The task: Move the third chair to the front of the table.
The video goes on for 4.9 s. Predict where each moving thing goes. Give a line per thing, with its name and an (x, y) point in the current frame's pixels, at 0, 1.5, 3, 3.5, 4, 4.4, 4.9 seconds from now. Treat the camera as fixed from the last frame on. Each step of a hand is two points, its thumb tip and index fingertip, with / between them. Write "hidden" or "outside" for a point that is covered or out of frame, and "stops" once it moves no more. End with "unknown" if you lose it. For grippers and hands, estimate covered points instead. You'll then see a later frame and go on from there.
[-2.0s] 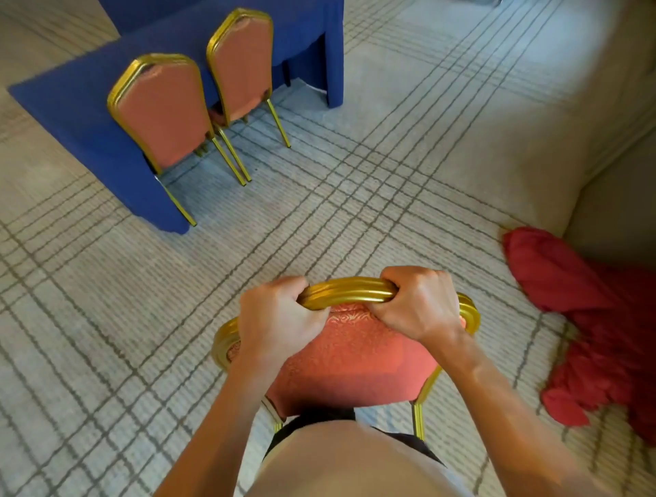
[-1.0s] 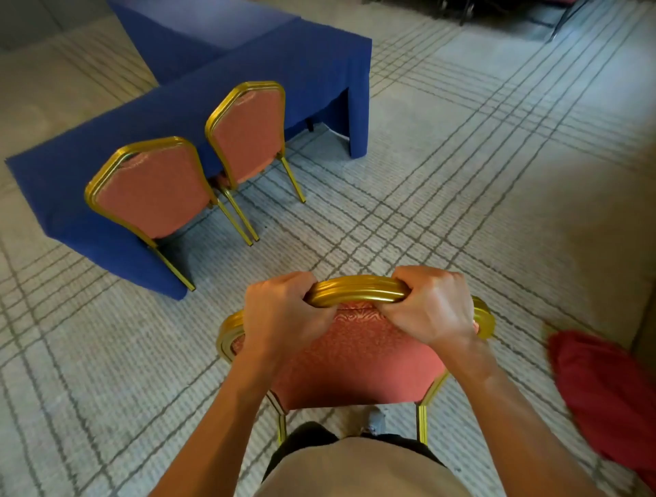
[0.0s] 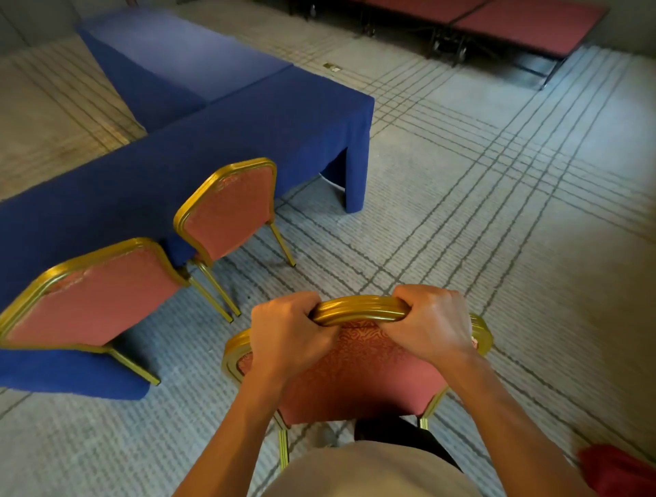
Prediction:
red padded chair with gold frame: (357, 367) (359, 117) (321, 69) (322, 82) (327, 84) (347, 103) (360, 126)
left hand: (327, 316)/(311, 327) (340, 101)/(330, 102) (303, 69)/(300, 65) (305, 83)/(301, 79) (312, 77)/(307, 83) (338, 97)/(333, 103) (369, 127)/(362, 127)
right hand: (380, 311)/(405, 317) (362, 102)/(377, 93) (315, 55)/(324, 55) (320, 76)/(326, 69) (322, 75)/(326, 75) (345, 91)/(344, 97) (376, 127)/(367, 127)

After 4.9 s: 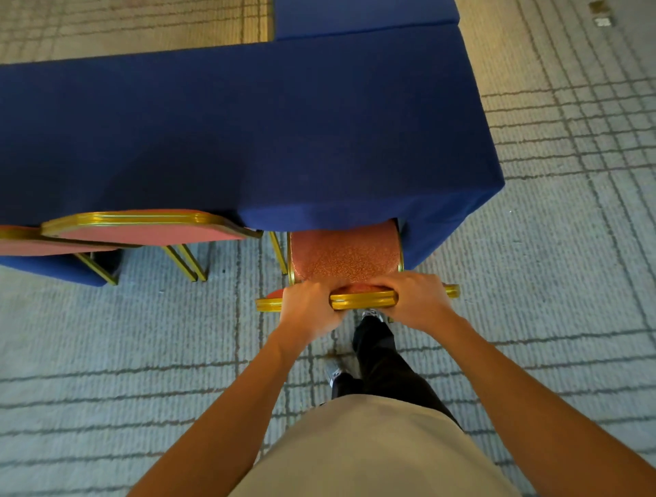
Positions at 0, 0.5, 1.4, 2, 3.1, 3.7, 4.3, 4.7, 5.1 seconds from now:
red padded chair with gold frame: (351, 277) (351, 294) (355, 299) (354, 295) (345, 237) (343, 214) stops
left hand: (351, 297)/(354, 278) (349, 338)/(355, 307) (324, 348)/(336, 354) (331, 323)/(337, 325) (320, 226)/(325, 221) (317, 195)/(319, 188) (303, 198)/(322, 212) (245, 233)/(269, 230) (146, 332)/(177, 310)
right hand: (369, 303)/(367, 283) (368, 338)/(364, 308) (411, 340)/(389, 357) (398, 318)/(392, 316) (373, 222)/(370, 222) (368, 191)/(367, 193) (365, 190)/(348, 211) (305, 206)/(289, 227) (209, 257)/(197, 278)

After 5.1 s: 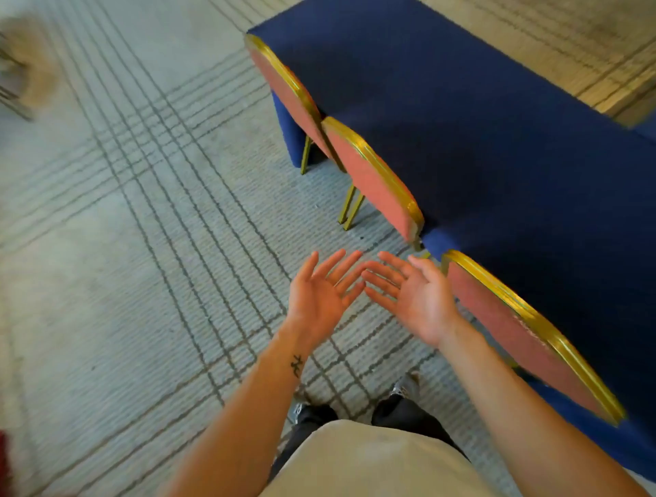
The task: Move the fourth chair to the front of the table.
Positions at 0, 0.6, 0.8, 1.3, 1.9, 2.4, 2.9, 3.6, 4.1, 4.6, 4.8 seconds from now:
left hand: (321, 254)/(343, 258) (63, 308)/(109, 291) (14, 325)/(63, 303) outside outside outside outside outside outside outside outside
right hand: (405, 256)/(379, 257) (172, 264)/(161, 267) (95, 265)/(91, 272) outside outside outside outside outside outside outside outside

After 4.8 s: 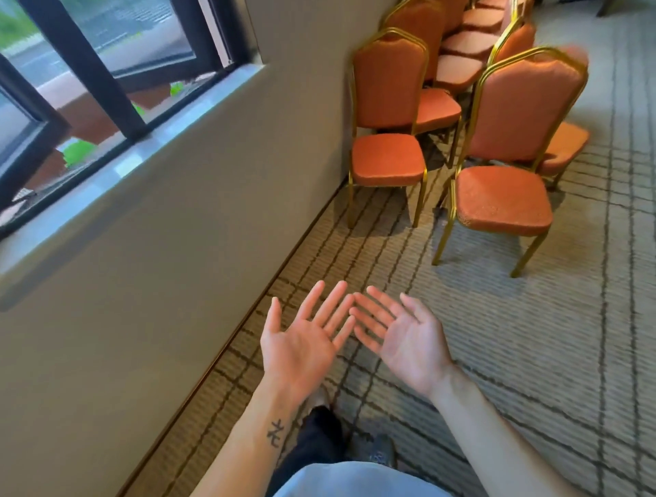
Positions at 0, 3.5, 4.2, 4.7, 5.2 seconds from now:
right hand: (398, 295)/(369, 293) (553, 43)/(541, 46) (554, 45)/(544, 47) (555, 56)/(549, 56) (549, 55)/(545, 51)

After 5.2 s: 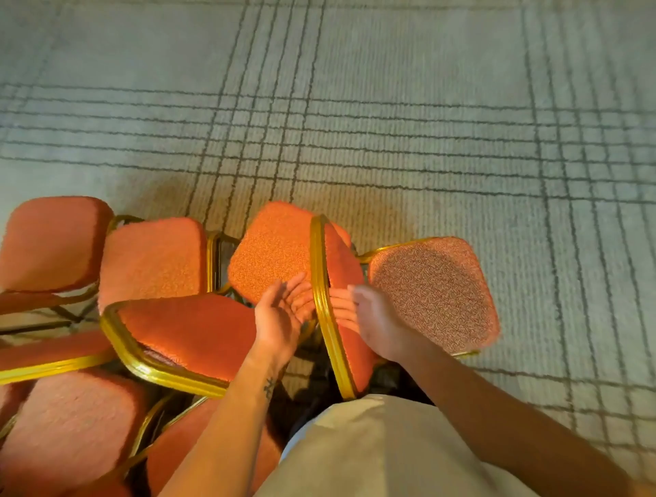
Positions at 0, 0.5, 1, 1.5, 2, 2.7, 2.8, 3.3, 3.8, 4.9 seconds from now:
red padded chair with gold frame: (387, 302) (432, 300) (484, 296) (505, 286) (506, 279) (525, 269) (533, 266) (553, 264) (556, 253) (564, 263)
left hand: (283, 279)/(308, 278) (396, 253)/(412, 245) (550, 228)/(584, 204) (616, 218)/(651, 209) (643, 208)/(641, 203) outside/(654, 172) outside outside outside outside
right hand: (349, 288)/(327, 294) (442, 274)/(418, 271) (605, 248)/(579, 234) (648, 232)/outside outside outside outside outside outside outside

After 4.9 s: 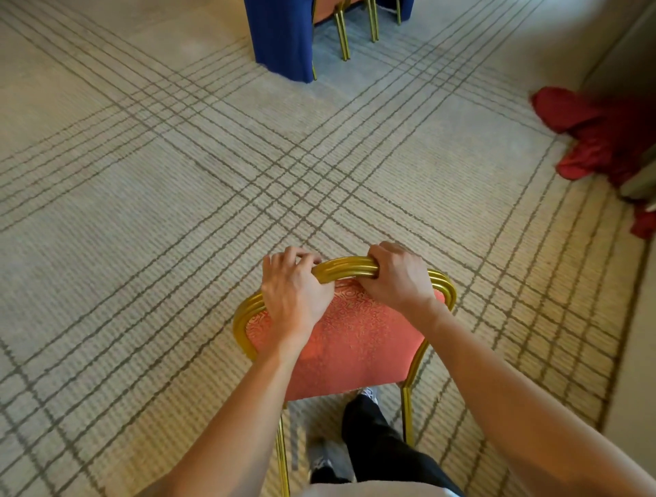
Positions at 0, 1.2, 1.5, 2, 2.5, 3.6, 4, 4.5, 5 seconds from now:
red padded chair with gold frame: (346, 340) (350, 213) (365, 163) (422, 113) (449, 72) outside outside outside outside
left hand: (323, 272)/(318, 266) (341, 180)/(324, 180) (359, 131)/(344, 128) (417, 82)/(402, 81) (440, 49)/(427, 51) outside outside outside outside
right hand: (358, 269)/(373, 267) (368, 175)/(384, 181) (390, 140)/(406, 143) (442, 85)/(457, 92) (468, 44)/(481, 48) outside outside outside outside

